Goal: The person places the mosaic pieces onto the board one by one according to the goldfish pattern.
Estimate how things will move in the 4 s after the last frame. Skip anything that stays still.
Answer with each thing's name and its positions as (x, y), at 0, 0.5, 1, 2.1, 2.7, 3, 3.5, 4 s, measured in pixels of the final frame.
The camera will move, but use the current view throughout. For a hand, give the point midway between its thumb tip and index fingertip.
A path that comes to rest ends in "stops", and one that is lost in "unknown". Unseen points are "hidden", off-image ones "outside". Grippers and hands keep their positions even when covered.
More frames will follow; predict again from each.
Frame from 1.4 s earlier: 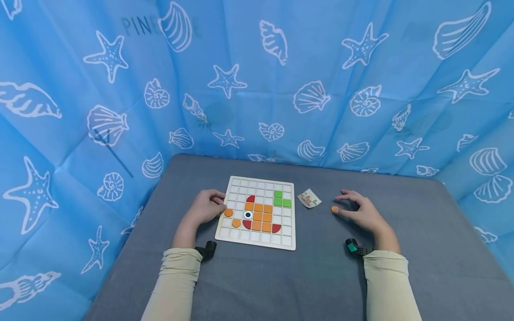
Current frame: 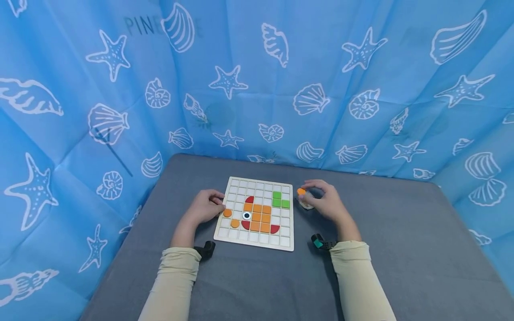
orange round mosaic piece: (301, 192) (247, 189) (234, 194) stops
right hand: (305, 192) (251, 191) (237, 195) (238, 197) (240, 196) (250, 191) (279, 195) (310, 206)

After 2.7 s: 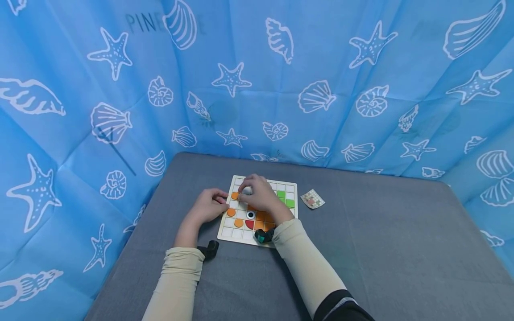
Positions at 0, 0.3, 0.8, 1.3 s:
right hand: (244, 195) (254, 190) (283, 195) (315, 206)

